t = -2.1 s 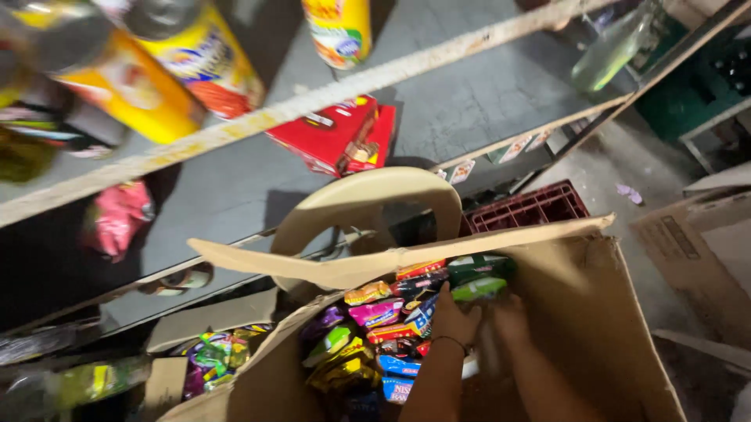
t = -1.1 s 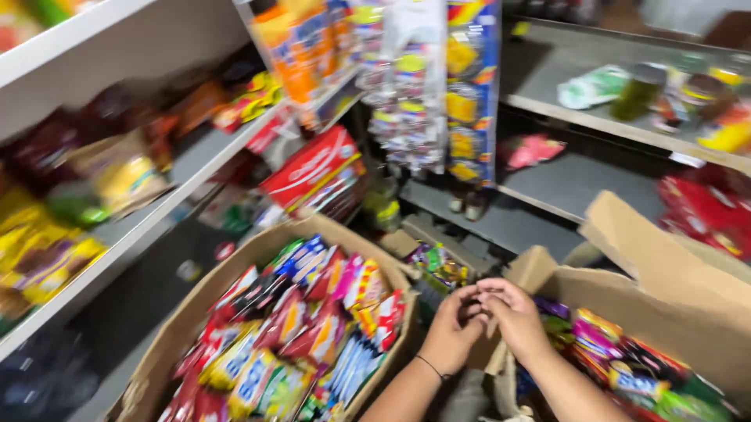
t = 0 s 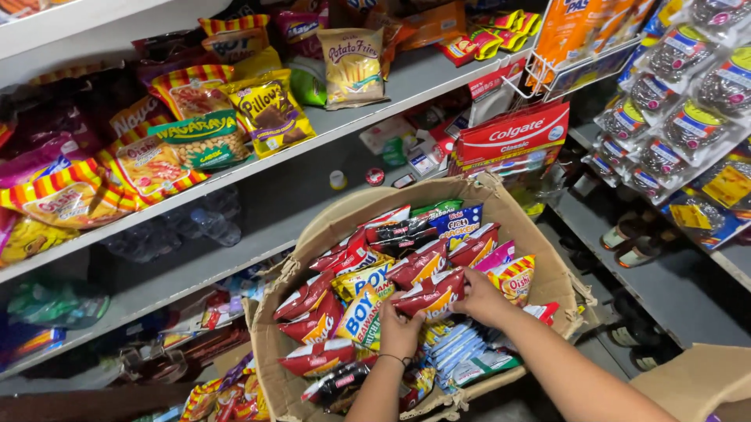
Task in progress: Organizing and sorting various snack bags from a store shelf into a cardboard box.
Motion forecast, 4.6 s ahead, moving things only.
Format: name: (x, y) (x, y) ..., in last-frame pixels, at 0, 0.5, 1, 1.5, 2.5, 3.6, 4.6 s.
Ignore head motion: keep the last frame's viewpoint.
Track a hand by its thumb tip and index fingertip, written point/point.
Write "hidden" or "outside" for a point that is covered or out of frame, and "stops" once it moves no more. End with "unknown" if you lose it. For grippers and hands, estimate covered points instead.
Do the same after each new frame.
dark red Nova chip bags: (431, 297) (433, 295) (437, 278) (441, 273) (732, 330) outside outside
left hand: (423, 314)/(405, 292) (431, 314)/(410, 290) (428, 285)/(408, 253) (440, 304)/(420, 263) (654, 344)/(644, 275) outside outside
right hand: (450, 307)/(446, 273) (451, 307)/(454, 254) (449, 289)/(460, 254) (454, 284)/(457, 249) (718, 342)/(729, 297) outside outside

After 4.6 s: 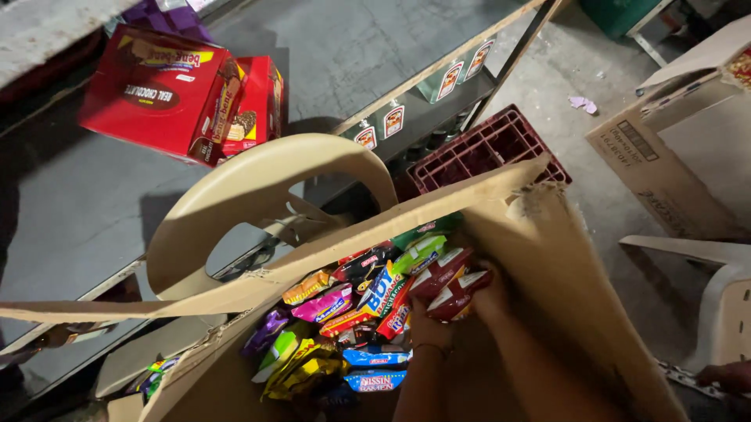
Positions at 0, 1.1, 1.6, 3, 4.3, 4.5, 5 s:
dark red Nova chip bags: (451, 287) (497, 248) stops
left hand: (457, 309)/(429, 284) outside outside outside outside outside outside
right hand: (461, 286)/(471, 263) outside/(391, 413) outside outside outside outside outside

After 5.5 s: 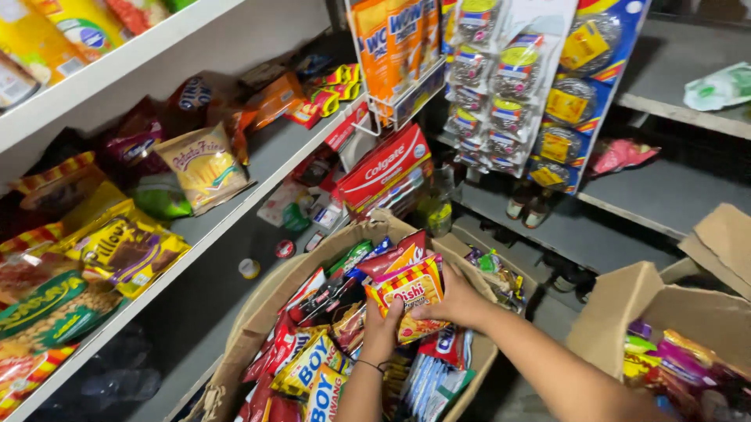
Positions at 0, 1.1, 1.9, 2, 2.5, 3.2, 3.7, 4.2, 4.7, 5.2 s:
striped Oishi, pink and red snack bag bunch: (407, 293) (731, 341) (645, 309) (644, 308) (637, 326) (624, 287) stops
yellow Boy Bawang snack bags: (319, 377) (319, 377) (319, 377) (319, 377) (319, 377) (319, 377) (319, 377) (319, 377) (348, 333) (346, 333)
left hand: (398, 298)/(382, 278) (725, 364)/(713, 307) (672, 348)/(650, 320) (671, 348)/(648, 322) (664, 356)/(646, 339) (631, 358)/(611, 338) (546, 331)/(543, 304) (404, 347)/(390, 344) (374, 351)/(383, 346) (380, 351)/(338, 357)
right hand: (414, 316)/(423, 259) (729, 358)/outside (643, 330)/(679, 309) (638, 329)/(675, 310) (652, 365)/(690, 338) (673, 375)/(700, 343) (575, 325)/(568, 293) (456, 290)/(446, 254) (429, 275)/(413, 251) (383, 343)/(370, 327)

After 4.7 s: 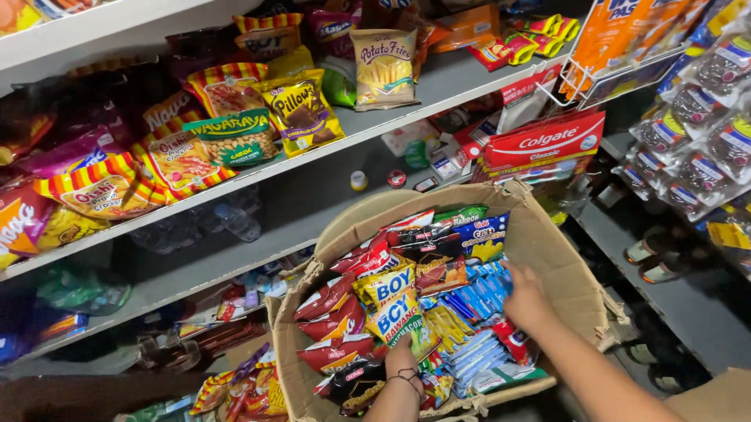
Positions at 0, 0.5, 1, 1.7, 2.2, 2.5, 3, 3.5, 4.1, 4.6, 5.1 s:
yellow Boy Bawang snack bags: (395, 307) (396, 307) (395, 311) (620, 328) outside outside outside outside outside stops
left hand: (406, 335)/(417, 335) (413, 339)/(369, 318) (412, 342)/(387, 320) (584, 356)/(566, 300) outside outside outside outside outside outside/(552, 394) outside
right hand: (509, 299)/(505, 264) (421, 335)/(416, 311) (412, 343)/(415, 285) (592, 358)/(612, 318) outside outside outside outside outside (625, 419)/(617, 407) outside

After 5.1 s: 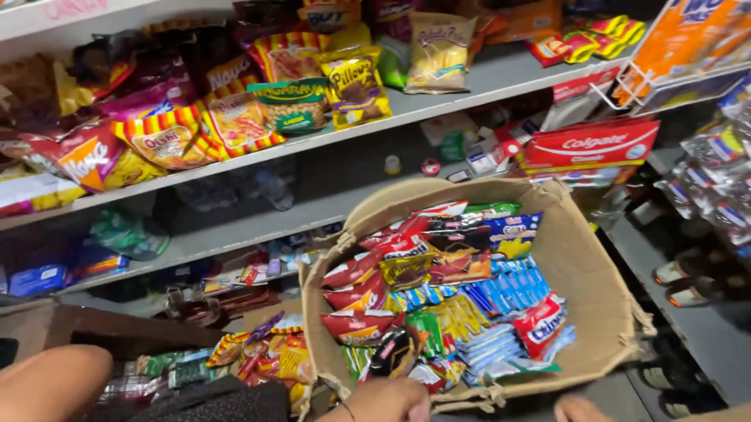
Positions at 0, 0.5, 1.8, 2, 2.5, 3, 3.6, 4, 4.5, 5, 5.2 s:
black Piattos and red Nova bag bunch: (391, 354) (385, 335) (428, 281) (452, 280) (630, 330) outside outside outside outside outside outside
left hand: (409, 417)/(409, 417) (371, 339)/(366, 331) (416, 283)/(393, 266) (443, 277)/(426, 264) (628, 323)/(610, 293) outside outside outside outside outside outside
right hand: (543, 406)/(541, 399) (410, 330)/(409, 302) (447, 259)/(444, 263) (476, 265)/(478, 261) (636, 340)/(680, 333) outside outside outside outside outside outside

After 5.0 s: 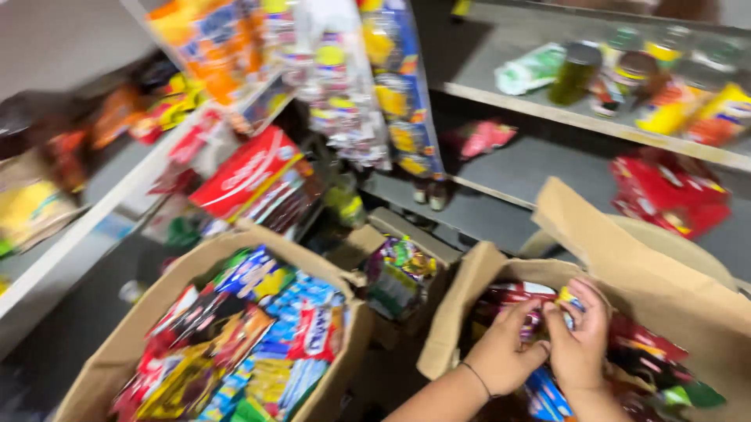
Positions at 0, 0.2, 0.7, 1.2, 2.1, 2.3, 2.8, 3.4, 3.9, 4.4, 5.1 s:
red Chippy and black snack bag bunch: (317, 332) (317, 332) (306, 363) (274, 361) (201, 377) (209, 378) (226, 365) (446, 333) (657, 411) outside outside
left hand: (545, 350)/(533, 301) (418, 368)/(408, 324) (296, 398)/(272, 381) (247, 382)/(254, 378) (196, 397)/(159, 399) (207, 400)/(165, 395) (214, 391)/(187, 371) (427, 361)/(404, 312) (639, 411)/(616, 355) outside/(613, 386) (615, 413)/(592, 367)
right hand: (548, 306)/(570, 284) (421, 322)/(423, 298) (310, 351)/(293, 311) (260, 368)/(256, 355) (205, 379)/(198, 331) (206, 393)/(203, 346) (225, 382)/(227, 331) (449, 356)/(471, 315) outside/(695, 399) outside outside

